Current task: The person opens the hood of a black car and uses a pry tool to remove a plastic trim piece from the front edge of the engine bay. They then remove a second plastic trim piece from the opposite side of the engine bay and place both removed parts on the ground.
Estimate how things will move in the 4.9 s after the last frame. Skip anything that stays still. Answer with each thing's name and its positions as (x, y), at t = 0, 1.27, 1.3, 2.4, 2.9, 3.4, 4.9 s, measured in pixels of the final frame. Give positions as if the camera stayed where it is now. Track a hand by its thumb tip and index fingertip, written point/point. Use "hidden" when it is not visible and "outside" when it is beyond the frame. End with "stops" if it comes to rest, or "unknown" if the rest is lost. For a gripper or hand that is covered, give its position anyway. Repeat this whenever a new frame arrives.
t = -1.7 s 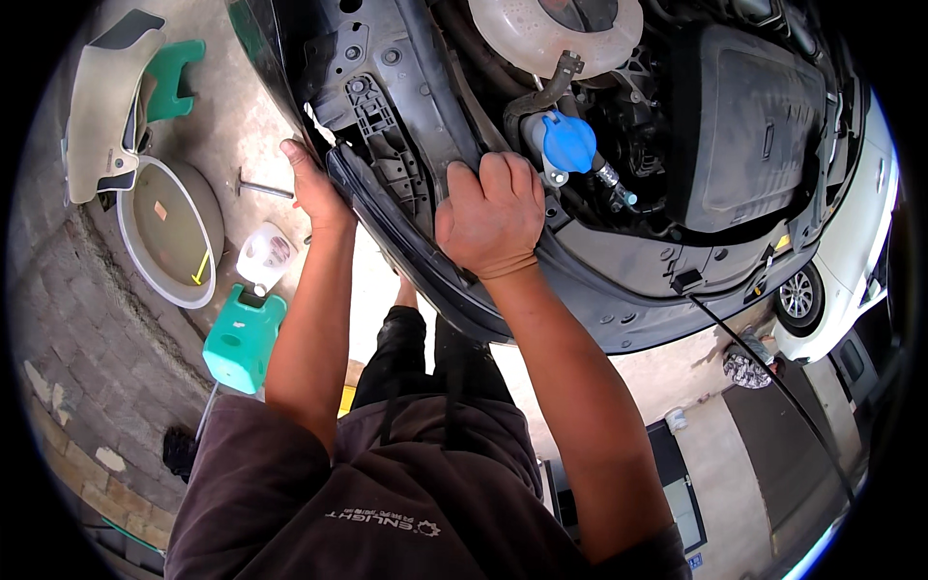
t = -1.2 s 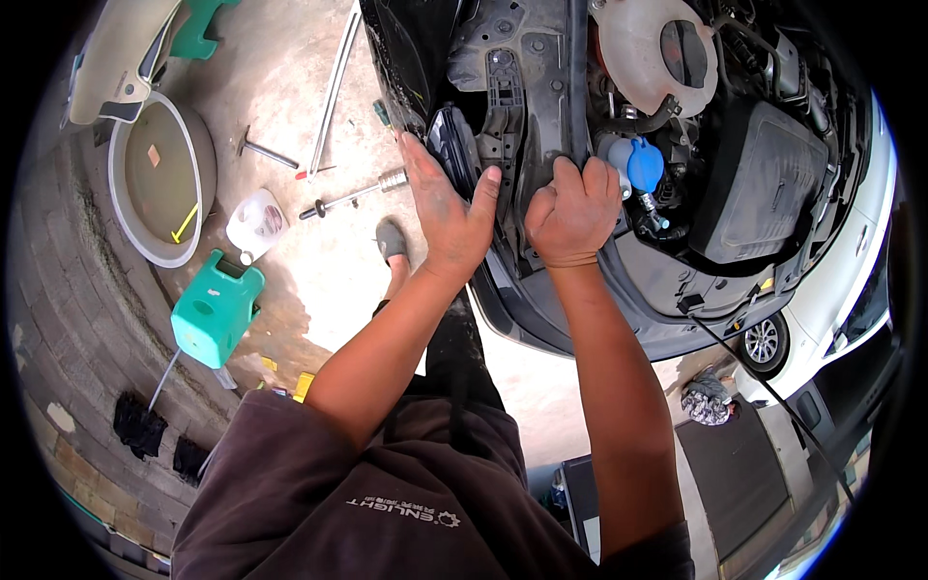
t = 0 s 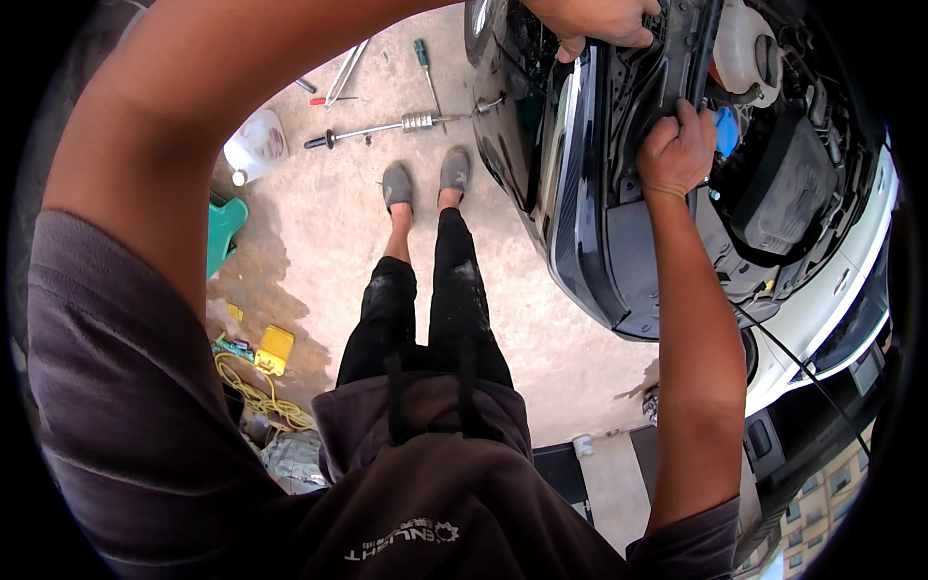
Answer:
left hand: (567, 48)/(619, 26) (598, 141)/(545, 65) (594, 144)/(543, 72) (490, 65)/(488, 70) (299, 67)/(318, 51) (442, 58)/(478, 60) (493, 211)/(500, 185)

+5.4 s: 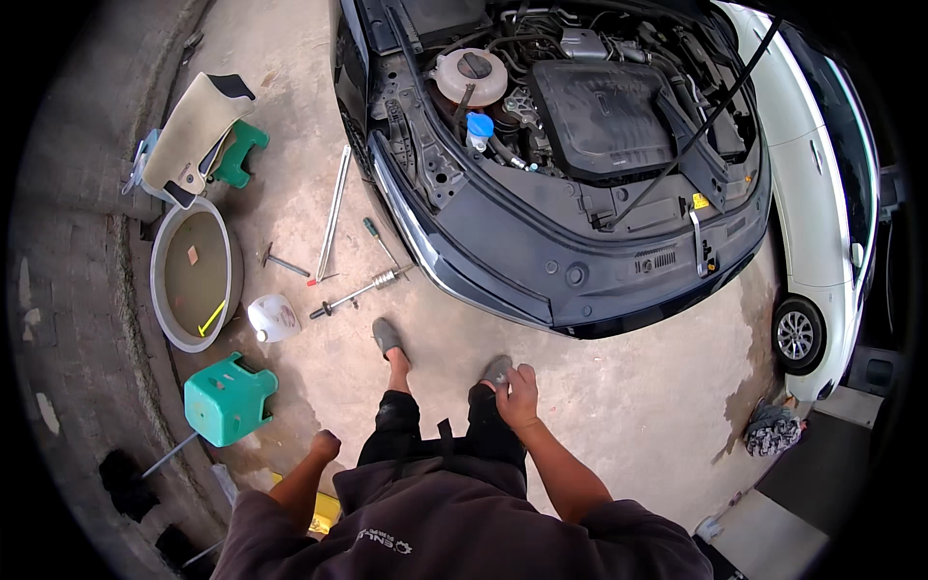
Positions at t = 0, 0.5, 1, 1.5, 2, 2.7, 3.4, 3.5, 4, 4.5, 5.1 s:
left hand: (336, 441)/(334, 443) (402, 380)/(399, 376) (365, 340)/(358, 343) (419, 311)/(413, 313) (542, 373)/(534, 366) (659, 321)/(652, 321) (732, 271)/(726, 268) (743, 258)/(737, 257) (756, 198)/(754, 203) (753, 125)/(751, 131) (753, 125)/(759, 132)
right hand: (507, 382)/(508, 376) (621, 455)/(622, 456) (492, 503)/(493, 500) (510, 483)/(504, 485) (522, 521)/(531, 519) (680, 453)/(677, 450) (727, 393)/(727, 392) (751, 370)/(750, 368) (777, 296)/(775, 299) (779, 250)/(775, 253) (755, 162)/(752, 162)

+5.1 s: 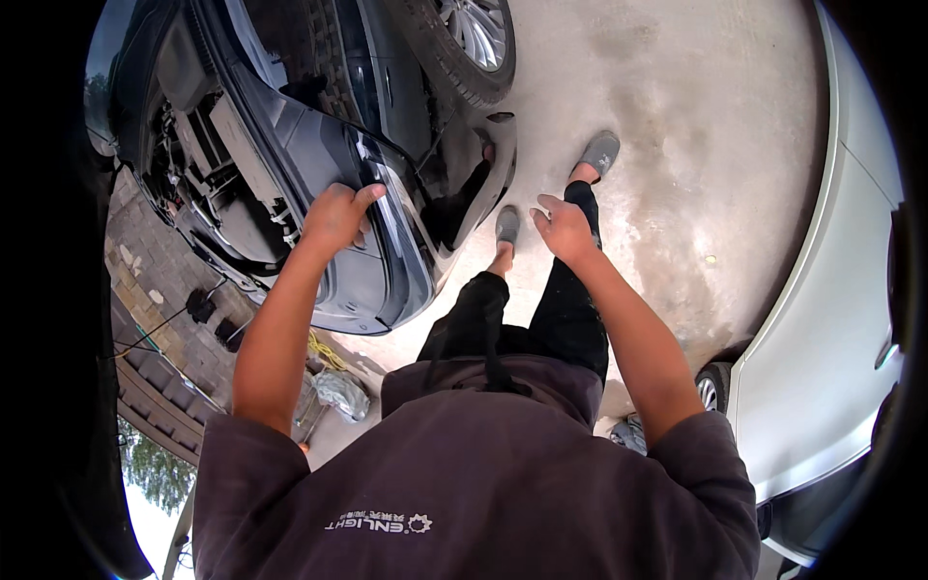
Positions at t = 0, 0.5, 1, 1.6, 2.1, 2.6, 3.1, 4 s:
left hand: (381, 185)/(358, 230) (383, 190)/(361, 233) (390, 184)/(368, 221) (414, 213)/(412, 214) (454, 398)/(457, 398) (388, 395)/(393, 388) (407, 410)/(411, 411) (319, 367)/(322, 367)
right hand: (536, 215)/(541, 204) (403, 145)/(409, 129) (404, 145)/(417, 138) (516, 260)/(525, 252) (627, 331)/(631, 330) (430, 299)/(431, 289) (402, 328)/(404, 323) (336, 314)/(335, 310)

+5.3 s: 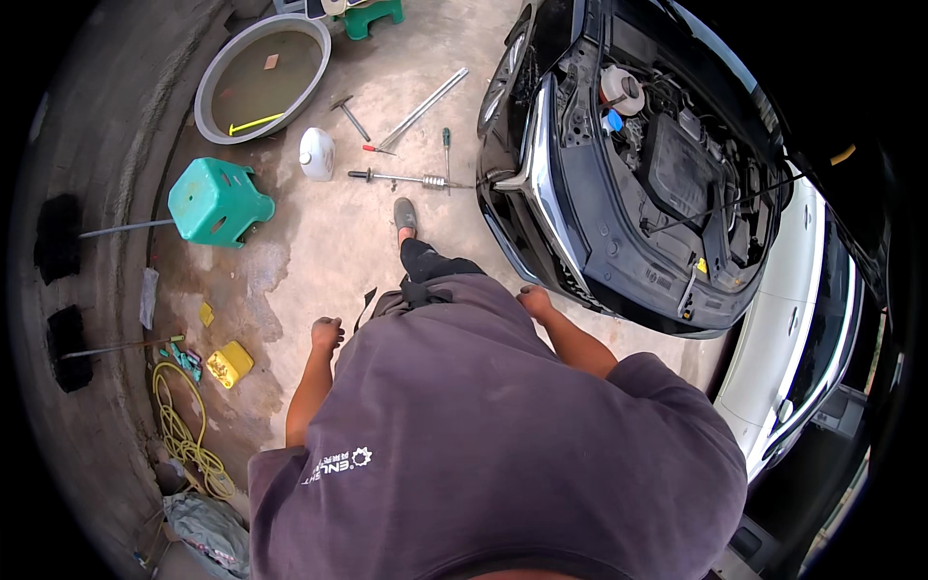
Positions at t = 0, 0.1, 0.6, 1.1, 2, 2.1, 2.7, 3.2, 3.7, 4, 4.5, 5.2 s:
left hand: (337, 321)/(336, 327) (343, 317)/(340, 324) (288, 260)/(291, 267) (266, 201)/(265, 208) (265, 191)/(264, 191) (269, 198)/(266, 200) (322, 243)/(319, 241) (330, 256)/(328, 256) stops
right hand: (519, 300)/(522, 302) (517, 294)/(519, 295) (488, 158)/(492, 158) (476, 273)/(479, 271) (414, 306)/(419, 293) (446, 266)/(454, 264) (571, 124)/(581, 137) (568, 124)/(574, 138) (566, 123)/(573, 135) (567, 123)/(573, 134) (579, 127)/(591, 141) (568, 123)/(577, 136)

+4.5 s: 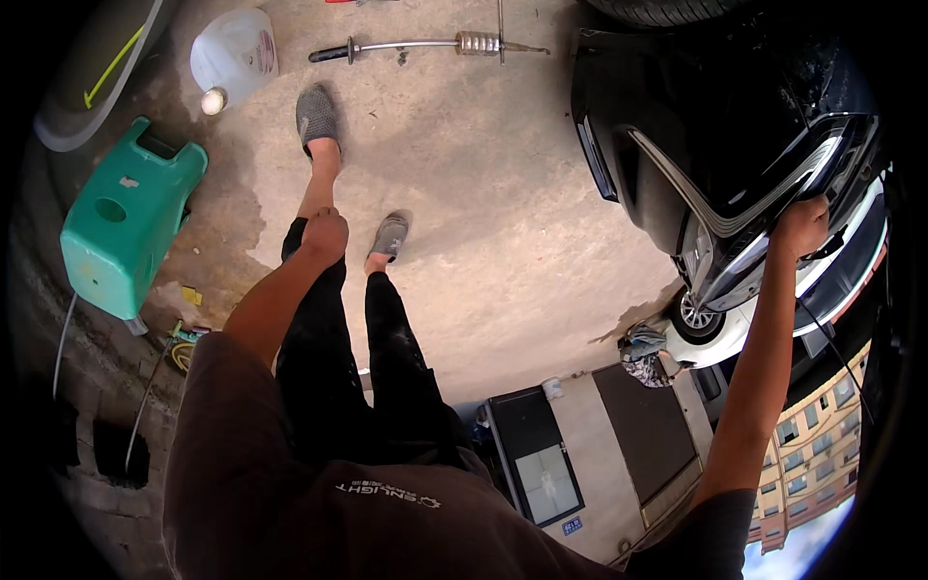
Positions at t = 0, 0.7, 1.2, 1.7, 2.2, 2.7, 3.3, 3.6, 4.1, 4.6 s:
car headlight assembly: (815, 171) (815, 171) (815, 171) (815, 171) (815, 171) (814, 138) (835, 158) (820, 163) (812, 157) (792, 115)
left hand: (337, 236)/(333, 230) (330, 235)/(327, 229) (327, 227)/(323, 217) (327, 225)/(320, 219) (538, 150)/(517, 144) (765, 92)/(748, 87) (847, 143)/(850, 127) (825, 131)/(831, 117) (818, 109)/(814, 87) (818, 110)/(811, 68)
right hand: (824, 196)/(812, 195) (820, 186)/(807, 185) (820, 189)/(807, 187) (817, 189)/(805, 186) (809, 185)/(798, 183) (803, 178)/(795, 175) (802, 175)/(799, 176) (803, 175)/(800, 180) (780, 218)/(788, 216) (463, 401)/(457, 403)

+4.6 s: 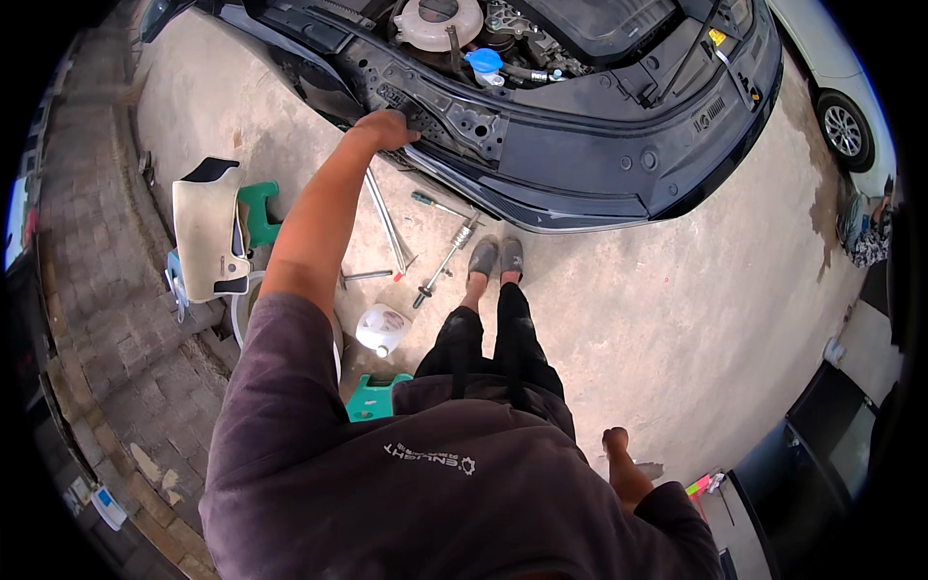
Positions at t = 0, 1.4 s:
right hand: (606, 432)/(604, 436) (555, 423)/(554, 431)

